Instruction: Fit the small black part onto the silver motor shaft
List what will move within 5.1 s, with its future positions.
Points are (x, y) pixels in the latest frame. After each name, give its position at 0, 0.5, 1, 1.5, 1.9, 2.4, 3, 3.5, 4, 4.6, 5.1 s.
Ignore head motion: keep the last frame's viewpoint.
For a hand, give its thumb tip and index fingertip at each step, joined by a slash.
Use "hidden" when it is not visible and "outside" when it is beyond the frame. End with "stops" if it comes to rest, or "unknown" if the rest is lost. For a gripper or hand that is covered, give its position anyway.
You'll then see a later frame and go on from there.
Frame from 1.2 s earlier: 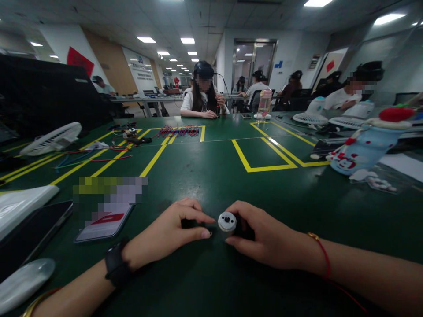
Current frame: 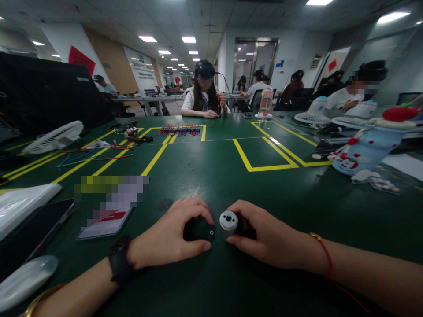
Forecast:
small dark metal ring: (211, 232) (216, 207) (225, 218) (227, 218) (227, 218) (227, 218) (227, 218) (219, 213) (213, 234) stops
left hand: (207, 245)/(213, 225) (213, 211)/(220, 209) (221, 218)/(232, 217) (202, 203)/(208, 201) (203, 205)/(210, 204) (204, 206)/(211, 206) (219, 216)/(232, 211) (216, 214)/(223, 213) (213, 237)/(219, 236) (195, 199)/(205, 198) (201, 231)/(212, 228)

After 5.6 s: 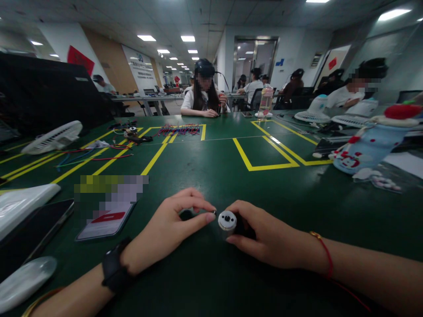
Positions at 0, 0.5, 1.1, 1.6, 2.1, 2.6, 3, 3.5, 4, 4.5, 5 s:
small dark metal ring: (215, 213) (226, 217) (227, 218) (227, 218) (227, 218) (227, 216) (211, 226) (212, 235) (212, 235) (212, 235) (217, 212)
left hand: (212, 215)/(217, 215) (221, 218)/(232, 219) (203, 200)/(206, 204) (205, 203)/(207, 207) (202, 204)/(210, 196) (223, 214)/(228, 216) (211, 225)/(215, 227) (209, 220)/(215, 220) (199, 205)/(208, 207) (204, 228)/(210, 222) (215, 215)/(219, 217)

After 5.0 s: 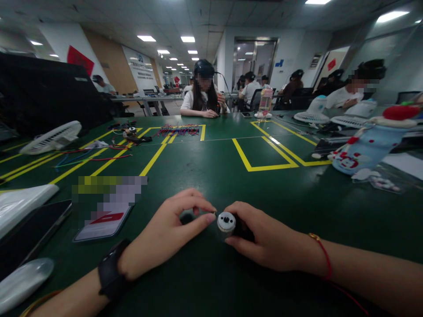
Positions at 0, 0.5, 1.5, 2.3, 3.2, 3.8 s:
small dark metal ring: (215, 213) (226, 218) (226, 219) (226, 219) (211, 231) (210, 235)
left hand: (213, 216)/(217, 218) (220, 218)/(230, 220) (197, 196)/(202, 195) (210, 208)/(218, 206) (211, 230)/(216, 232) (202, 206)/(209, 210)

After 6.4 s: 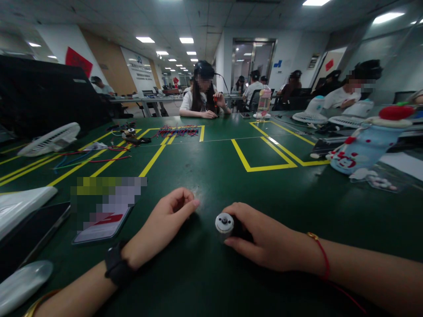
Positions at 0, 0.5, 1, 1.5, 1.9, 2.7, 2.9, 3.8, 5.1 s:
small dark metal ring: (225, 220) (225, 220) (225, 220) (223, 213) (211, 226) (209, 236) (209, 236) (211, 223) (224, 220)
left hand: (199, 201)/(196, 208) (198, 199)/(193, 207) (201, 204)/(203, 201) (218, 214)/(226, 217) (209, 225)/(214, 228) (200, 205)/(193, 213) (202, 215)/(196, 222) (207, 225)/(210, 227) (202, 202)/(194, 214)

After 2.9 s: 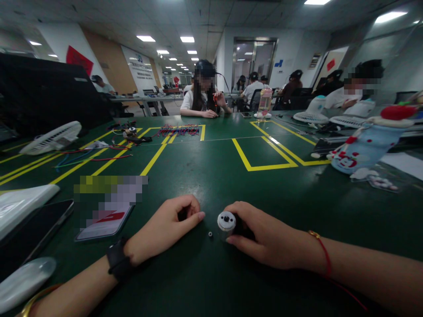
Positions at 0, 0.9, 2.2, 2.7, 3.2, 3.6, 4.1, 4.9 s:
small dark metal ring: (210, 234) (212, 221) (225, 218) (225, 218) (225, 218) (227, 217) (212, 229) (211, 235)
left hand: (204, 213)/(197, 220) (209, 223)/(211, 225) (204, 201)/(196, 212) (199, 197)/(193, 207) (206, 206)/(202, 203) (226, 219)/(229, 216) (211, 229)/(217, 228) (198, 198)/(195, 207)

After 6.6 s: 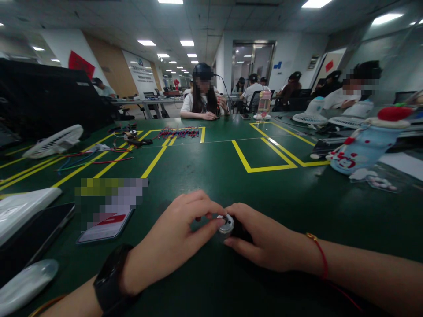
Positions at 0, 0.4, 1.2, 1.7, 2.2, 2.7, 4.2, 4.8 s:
small dark metal ring: (224, 217) (225, 221) (225, 221) (225, 221) (227, 221) (210, 224) (209, 237) (212, 227)
left hand: (219, 220)/(226, 222) (210, 216)/(216, 220) (201, 203)/(198, 212) (206, 217)/(203, 220) (223, 220)/(232, 219) (211, 223)/(218, 223) (194, 225)/(192, 227) (210, 228)/(210, 229)

